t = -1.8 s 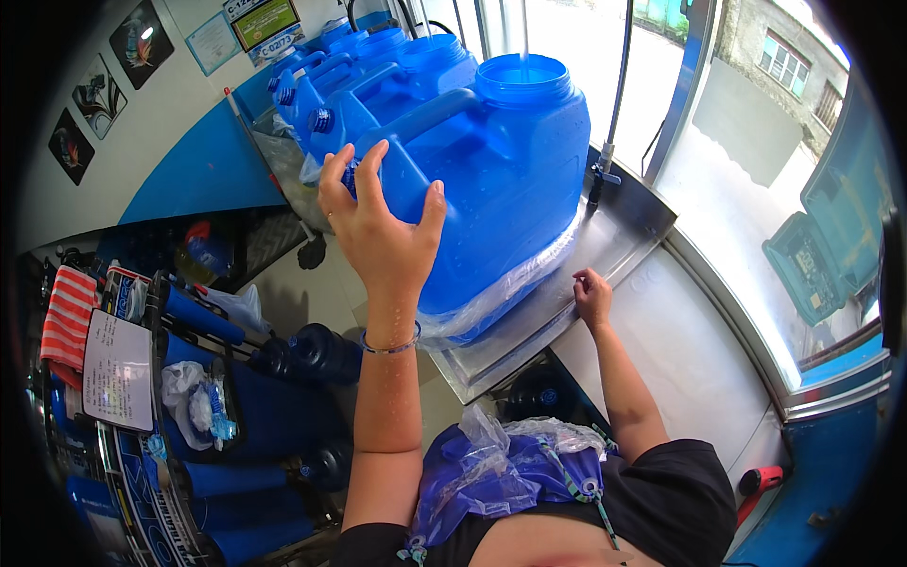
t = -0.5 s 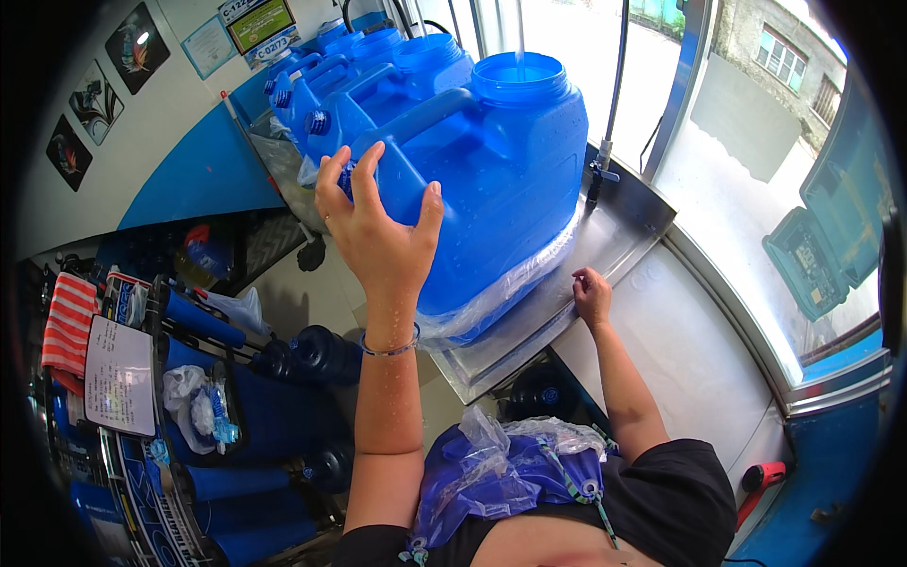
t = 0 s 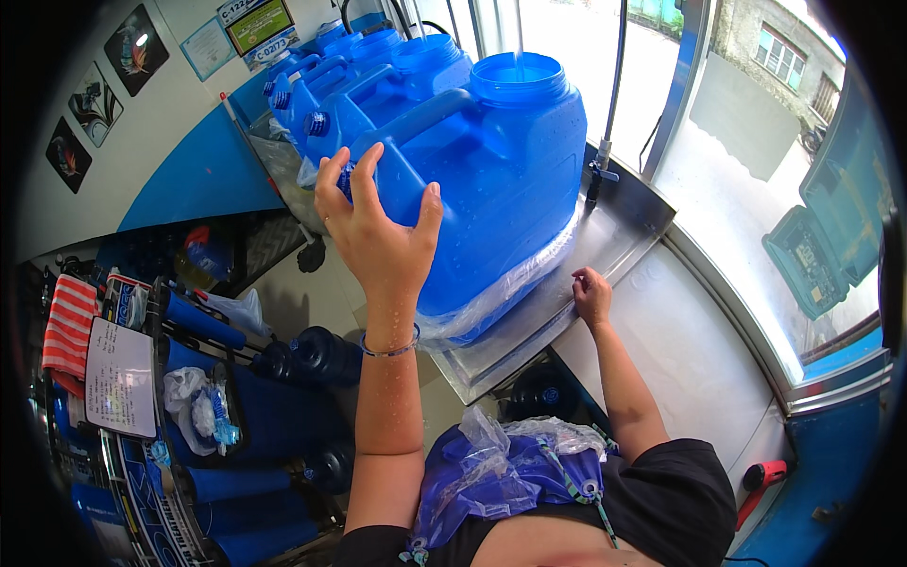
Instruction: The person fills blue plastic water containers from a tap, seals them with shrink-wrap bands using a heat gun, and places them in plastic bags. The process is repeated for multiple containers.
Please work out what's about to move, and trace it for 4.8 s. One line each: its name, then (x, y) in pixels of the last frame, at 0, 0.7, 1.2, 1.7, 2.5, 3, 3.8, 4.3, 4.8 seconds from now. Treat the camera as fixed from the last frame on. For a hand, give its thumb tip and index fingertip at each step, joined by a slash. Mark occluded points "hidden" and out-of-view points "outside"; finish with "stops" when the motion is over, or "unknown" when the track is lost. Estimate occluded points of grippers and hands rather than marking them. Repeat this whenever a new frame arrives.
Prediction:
right hand: (577, 281)/(577, 277) (578, 281)/(576, 277) (577, 281)/(576, 278) (577, 281)/(576, 277) (577, 281)/(576, 277) (578, 281)/(576, 277) (581, 276)/(580, 269) (602, 174)/(602, 157) (598, 167)/(597, 165)

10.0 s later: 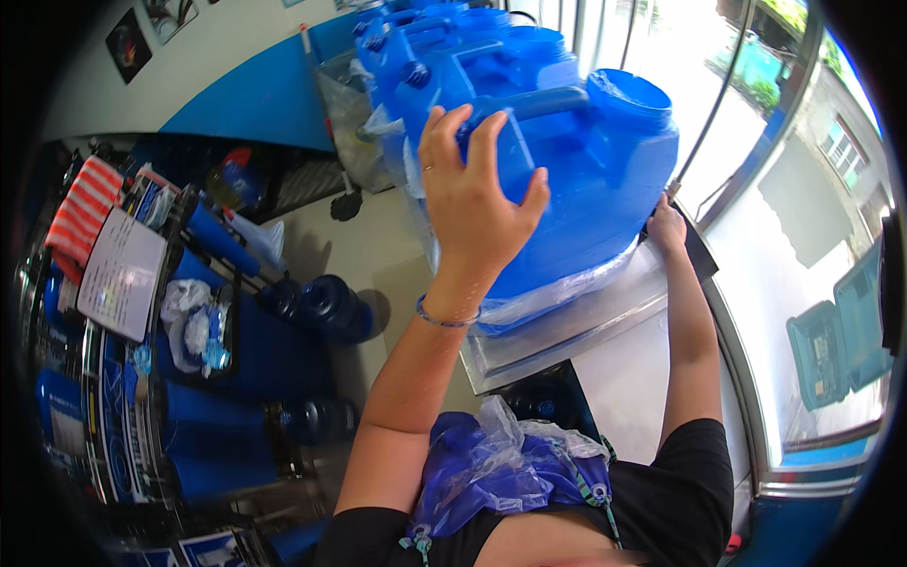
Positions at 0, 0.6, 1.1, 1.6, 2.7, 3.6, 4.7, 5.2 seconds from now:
large blue water container: (572, 201) (579, 196) (569, 215) (542, 254) (467, 258) (475, 256) (565, 279) (565, 279)
blue screw cap: hidden hidden hidden hidden (611, 211) (572, 245) (595, 222) (624, 295)
translucent white inner lid: hidden hidden hidden hidden hidden hidden (591, 223) (629, 244)
left hand: (533, 171)/(504, 118) (545, 166)/(505, 109) (503, 141)/(459, 73) (499, 129)/(440, 76) (447, 130)/(425, 87) (450, 130)/(434, 105) (522, 427)/(532, 435) (634, 310)/(620, 305)
right hand: (654, 218)/(662, 197) (637, 159)/(645, 152) (679, 187)/(662, 186) (678, 297)/(640, 287) (621, 193)/(621, 187) (546, 255)/(549, 251) (605, 222)/(608, 216) (647, 289)/(619, 288)

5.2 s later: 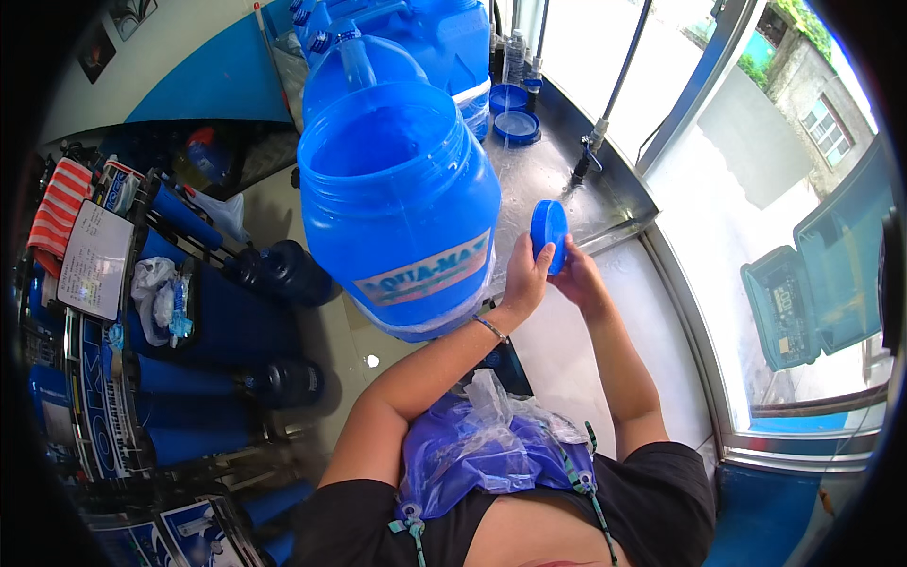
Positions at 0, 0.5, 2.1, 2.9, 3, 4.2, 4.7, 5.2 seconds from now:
large blue water container: (400, 198) (400, 198) (400, 198) (387, 208) (386, 198) (395, 180) (395, 154) (405, 154)
blue screw cap: (548, 235) (613, 214) (357, 68) (382, 145) (378, 136) (380, 138) (373, 140) (364, 152)
translucent white inner lid: (543, 179) (589, 205) (390, 131) hidden hidden hidden hidden hidden
left hand: (556, 249)/(543, 246) (605, 244)/(592, 240) (409, 204)/(364, 169) (322, 214)/(338, 156) (321, 211)/(338, 154) (333, 210)/(297, 128) (337, 219)/(294, 136) (320, 222)/(277, 147)
right hand: (576, 230)/(548, 231) (648, 230)/(592, 193) (396, 134)/(328, 44) (443, 242)/(337, 124) (442, 238)/(335, 123) (412, 220)/(390, 104) (520, 98)/(528, 72) (530, 112)/(530, 97)

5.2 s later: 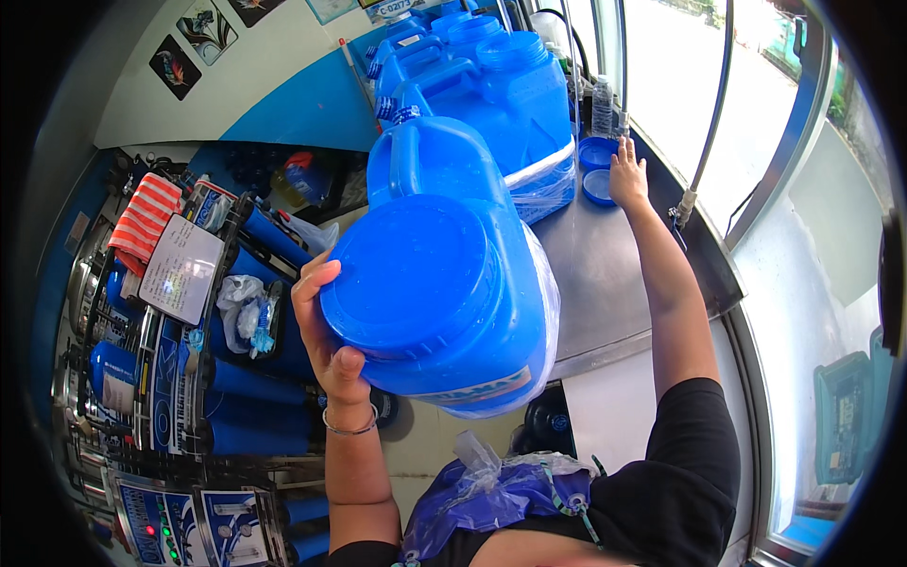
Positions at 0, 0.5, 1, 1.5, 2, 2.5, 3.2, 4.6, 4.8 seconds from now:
large blue water container: (453, 269) (449, 270) (439, 283) (445, 311) (454, 308) (453, 292) (457, 272) (458, 282) (457, 282)
blue screw cap: (408, 274) (410, 272) (407, 272) (382, 267) (402, 274) stops
blue screw cap: (599, 187) (599, 187) (599, 187) hidden hidden hidden (573, 269) (578, 281) (578, 281)
translucent white inner lid: (599, 184) (599, 184) (599, 184) hidden hidden hidden (573, 269) (570, 241) (567, 255)
left hand: (353, 359)/(328, 258) (355, 353)/(329, 255) (367, 349)/(346, 247) (386, 331)/(349, 244) (406, 333)/(365, 248) (393, 341)/(327, 239) (352, 352)/(311, 255) (348, 345)/(313, 251) (346, 342)/(313, 250)
right hand: (617, 171)/(618, 154) (615, 178)/(617, 176) (610, 174)/(604, 156) (423, 328)/(442, 203) (447, 342)/(483, 215) (600, 177)/(601, 156) (590, 265)/(591, 251) (570, 228)/(573, 233) (576, 228)/(574, 234)

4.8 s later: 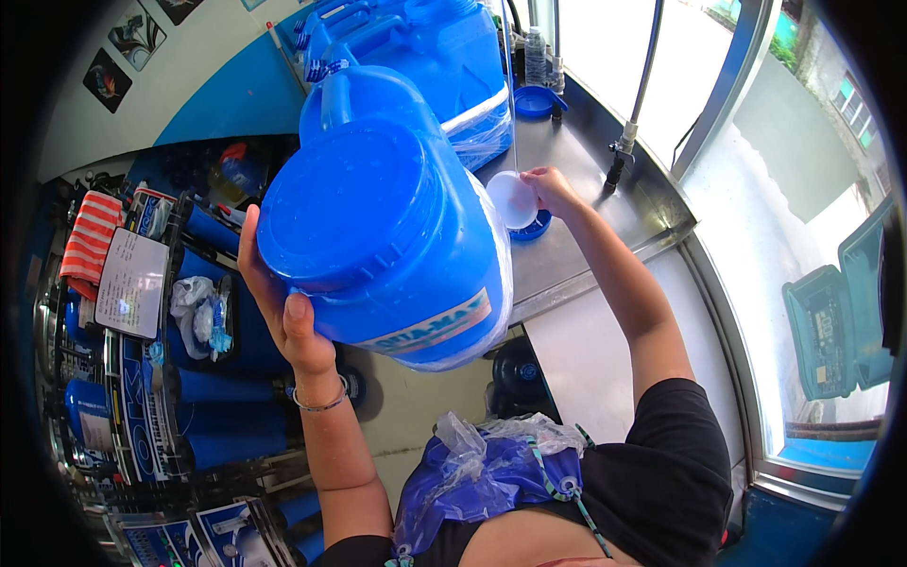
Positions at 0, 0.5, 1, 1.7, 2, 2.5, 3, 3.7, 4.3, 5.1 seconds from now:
large blue water container: (400, 227) (397, 225) (400, 228) (417, 216) (413, 207) stops
blue screw cap: (531, 224) (531, 224) (520, 206) hidden hidden hidden hidden hidden hidden hidden
bunch of shrink-wrap seals: hidden hidden hidden hidden hidden hidden (221, 353) (220, 354) (202, 353) (242, 345)
left hand: (287, 296)/(246, 210) (281, 297)/(244, 212) (288, 292)/(247, 209) (335, 287)/(275, 206) (347, 317)/(300, 266) (256, 387)/(254, 378) (257, 419)/(258, 415) (236, 355)/(223, 352) (225, 368)/(218, 367) (236, 337)/(237, 334)
right hand: (518, 172)/(517, 179) (604, 175)/(616, 143) (528, 223)/(524, 217) (542, 240)/(538, 225) (619, 257)/(613, 243) (262, 362)/(261, 359) (225, 353)/(224, 352) (213, 350)/(214, 347) (194, 340)/(196, 341) (228, 341)/(231, 334)

